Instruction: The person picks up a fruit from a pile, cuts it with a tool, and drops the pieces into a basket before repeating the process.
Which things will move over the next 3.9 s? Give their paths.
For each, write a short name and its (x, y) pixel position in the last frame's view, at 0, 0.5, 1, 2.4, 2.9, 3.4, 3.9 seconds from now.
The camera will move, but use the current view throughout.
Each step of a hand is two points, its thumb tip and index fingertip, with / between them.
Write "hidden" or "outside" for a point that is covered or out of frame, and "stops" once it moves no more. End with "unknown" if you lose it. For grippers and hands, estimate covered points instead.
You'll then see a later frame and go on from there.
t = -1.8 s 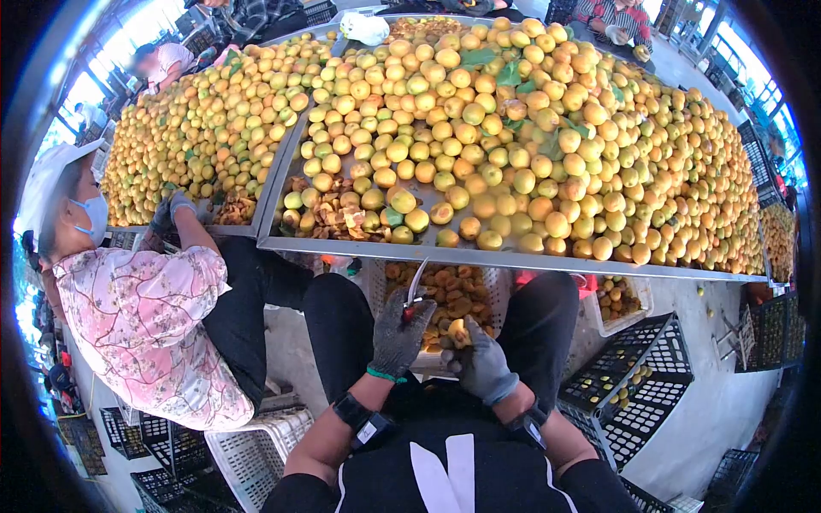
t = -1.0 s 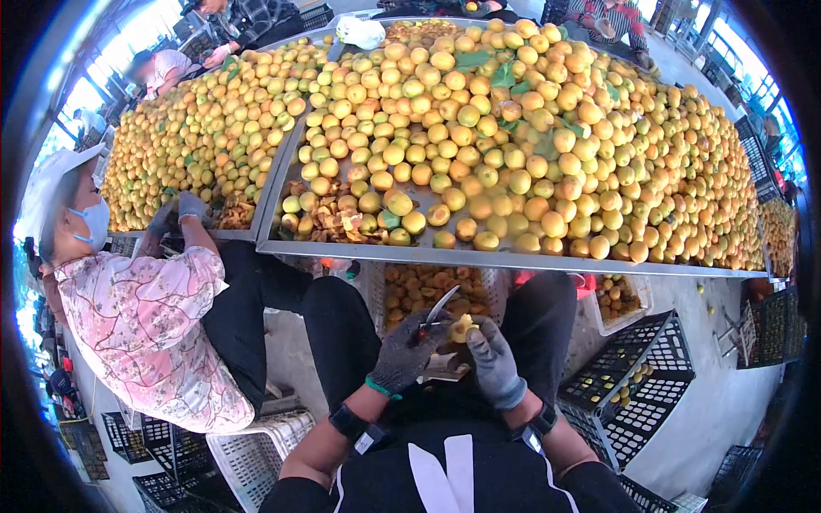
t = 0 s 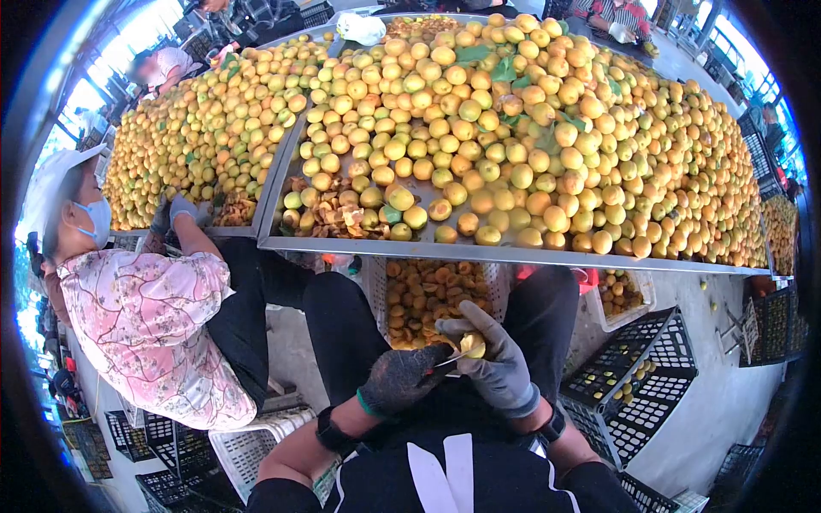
curved knife with red handle: (440, 364) (435, 365) (438, 365) (407, 328) (403, 327) (434, 346) (434, 357)
left hand: (447, 373)/(446, 350) (443, 376)/(441, 352) (442, 376)/(441, 349) (430, 347)/(418, 329) (425, 343)/(410, 330) (445, 364)/(436, 341) (441, 373)/(435, 342)
right hand: (464, 366)/(465, 309) (460, 372)/(471, 296) (460, 374)/(463, 305) (503, 324)/(470, 315) (499, 306)/(464, 310) (466, 359)/(458, 316) (466, 370)/(451, 334)

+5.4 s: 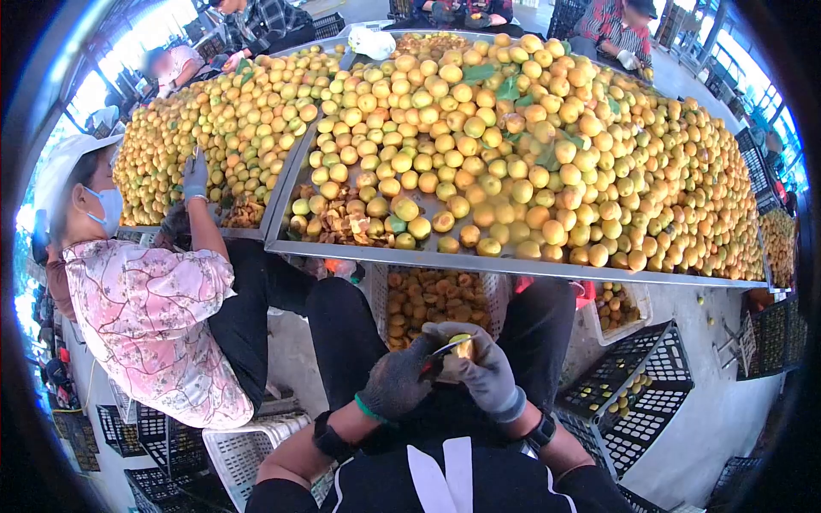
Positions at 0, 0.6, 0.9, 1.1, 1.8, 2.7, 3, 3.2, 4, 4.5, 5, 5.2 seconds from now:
curved knife with red handle: (434, 357) (427, 341) (417, 337) (416, 338) (409, 337) (412, 338) (415, 339) (418, 340) (436, 362) (441, 367) (443, 355) (433, 357)
cut yellow apricot piece: (462, 346) (468, 340) (469, 341) (475, 348) (498, 331) (493, 344) (489, 339) (474, 336) (470, 352) (464, 358) (463, 353) (458, 351)
left hand: (435, 371)/(431, 338) (438, 358)/(427, 342) (431, 350)/(418, 339) (430, 350)/(416, 339) (428, 352)/(413, 336) (430, 354)/(416, 335) (431, 354)/(417, 339) (433, 354)/(418, 339) (433, 369)/(431, 346) (434, 375)/(435, 352) (441, 366)/(440, 352) (435, 365)/(433, 348)
right hand: (444, 367)/(443, 330) (478, 334)/(459, 326) (493, 330)/(466, 330) (485, 340)/(474, 331) (513, 325)/(500, 311) (506, 336)/(484, 335) (493, 336)/(479, 338) (478, 334)/(465, 335) (456, 362)/(453, 338) (446, 373)/(449, 354) (447, 363)/(455, 343) (441, 360)/(449, 344)

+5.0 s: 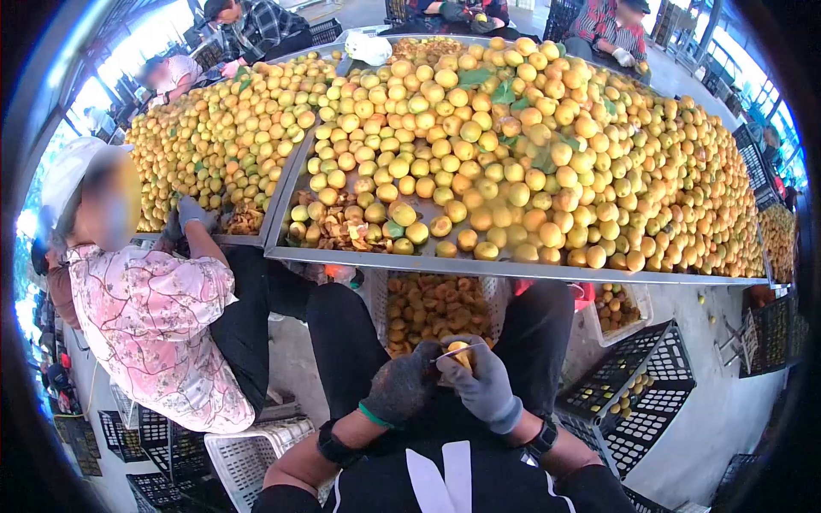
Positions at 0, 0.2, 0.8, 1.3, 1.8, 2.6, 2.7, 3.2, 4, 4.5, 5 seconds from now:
curved knife with red handle: (440, 357) (430, 358) (432, 351) (427, 351) (426, 361) (427, 351) (429, 351) (430, 347) (432, 342) stops
cut yellow apricot piece: (459, 354) (455, 352) (450, 343) (446, 343) (448, 349) (446, 343) (447, 343) (446, 346) (451, 336) (446, 330) (442, 336)
left hand: (438, 368)/(437, 353) (432, 366)/(431, 349) (427, 359)/(422, 347) (420, 362)/(418, 347) (420, 372)/(418, 350) (422, 362)/(420, 348) (425, 360)/(422, 345) (427, 356)/(430, 333) (425, 349)/(425, 333) stops
right hand: (443, 364)/(452, 344) (438, 361)/(446, 346) (445, 352)/(439, 332) (448, 352)/(443, 328) (445, 364)/(445, 342) (450, 352)/(447, 324) (451, 351)/(445, 324) (449, 357)/(441, 324) (444, 347)/(439, 332) (453, 335)/(447, 323) (450, 337)/(439, 320)

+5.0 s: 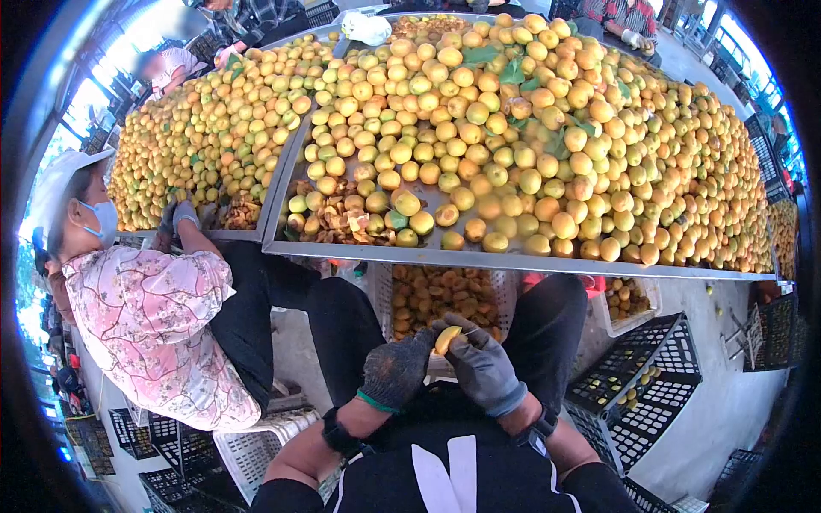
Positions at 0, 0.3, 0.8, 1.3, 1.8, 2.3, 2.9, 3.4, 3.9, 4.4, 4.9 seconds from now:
curved knife with red handle: (437, 337) (439, 333) (442, 328) (395, 316) (342, 325) (343, 318) (323, 315) (317, 311) (353, 294) (428, 338) (444, 350)
cut yellow apricot piece: (448, 339) (448, 335) (466, 335) (589, 341) (586, 378) (612, 361) hidden hidden hidden hidden hidden
round yellow apricot: (428, 172) (428, 172) (428, 172) (428, 172) (428, 172) (428, 172) (428, 172) (438, 180) (447, 243) (459, 341) (467, 353)
left hand: (427, 355)/(428, 337) (433, 349)/(431, 331) (442, 343)/(436, 328) (416, 333)/(416, 324) (370, 332)/(377, 344) (364, 345)/(364, 353) (335, 330)/(333, 339) (328, 325)/(331, 328) (374, 307)/(372, 298) (437, 360)/(429, 329) (450, 374)/(443, 345)
right hand: (456, 340)/(445, 320) (454, 341)/(449, 319) (461, 344)/(461, 326) (604, 336)/(594, 323) (593, 372)/(590, 367) (624, 353)/(616, 345) (397, 219)/(382, 212) (424, 179)/(425, 159) (435, 236)/(427, 207) (449, 362)/(450, 326) (446, 361)/(450, 347)

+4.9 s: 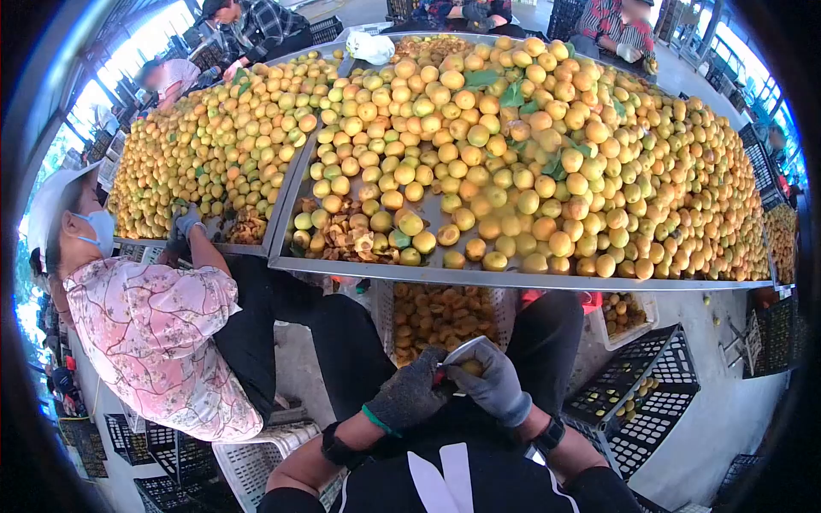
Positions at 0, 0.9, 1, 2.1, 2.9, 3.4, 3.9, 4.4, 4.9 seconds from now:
round yellow apricot: (468, 367) (470, 381) (466, 382) (486, 361) (474, 351) (475, 347) (472, 341) (475, 342) (473, 351)
left hand: (453, 386)/(447, 359) (441, 399)/(437, 380) (439, 396)/(436, 378) (457, 391)/(447, 354) (440, 378)/(435, 363) (452, 384)/(440, 360) (441, 380)/(433, 352) (437, 383)/(436, 355) (449, 390)/(443, 364)
right hand: (450, 374)/(453, 360) (448, 396)/(461, 365) (444, 394)/(457, 366) (480, 381)/(485, 341) (470, 362)/(473, 335) (462, 357)/(463, 335) (463, 356)/(458, 338) (459, 359)/(463, 336) (474, 375)/(454, 342)

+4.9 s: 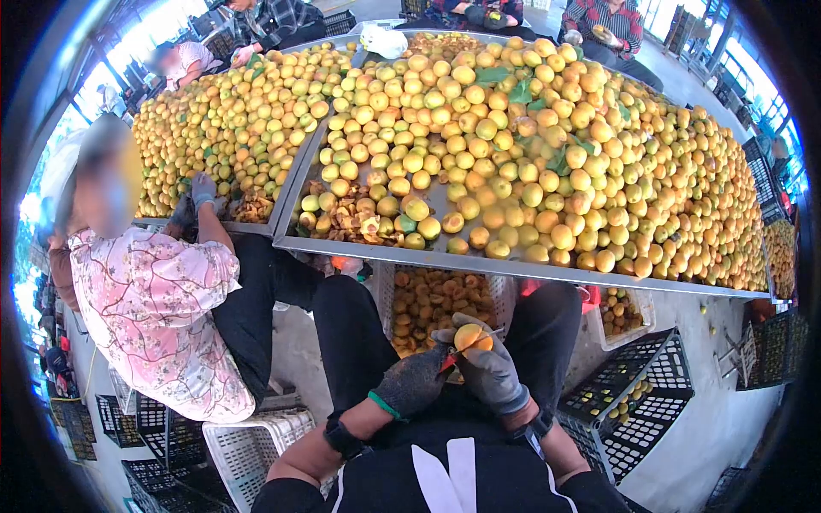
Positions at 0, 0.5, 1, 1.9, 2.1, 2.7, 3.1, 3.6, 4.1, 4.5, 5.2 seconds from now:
curved knife with red handle: (455, 354) (443, 341) (432, 334) (423, 298) (417, 298) (374, 298) (368, 307) (358, 311) (368, 314) (366, 302) (371, 311)
round yellow apricot: (472, 339) (470, 340) (458, 360) (455, 361) (441, 383) (451, 360) (449, 368) (444, 364) (448, 362) stops
left hand: (448, 371)/(443, 346) (442, 367)/(428, 333) (448, 366)/(434, 338) (444, 329)/(445, 320) (448, 336)/(453, 323) (412, 298)/(413, 295) (399, 299)/(407, 307) (389, 301)/(391, 305) (407, 307)/(407, 309) (405, 297)/(403, 294) (407, 297)/(407, 303)
right hand: (475, 352)/(456, 320) (458, 355)/(468, 323) (447, 376)/(446, 342) (454, 356)/(440, 352) (445, 371)/(425, 370) (438, 368)/(439, 347) (440, 380)/(435, 356) (435, 373)/(432, 350) (435, 368)/(436, 351) (437, 362)/(441, 342) (438, 365)/(441, 342)

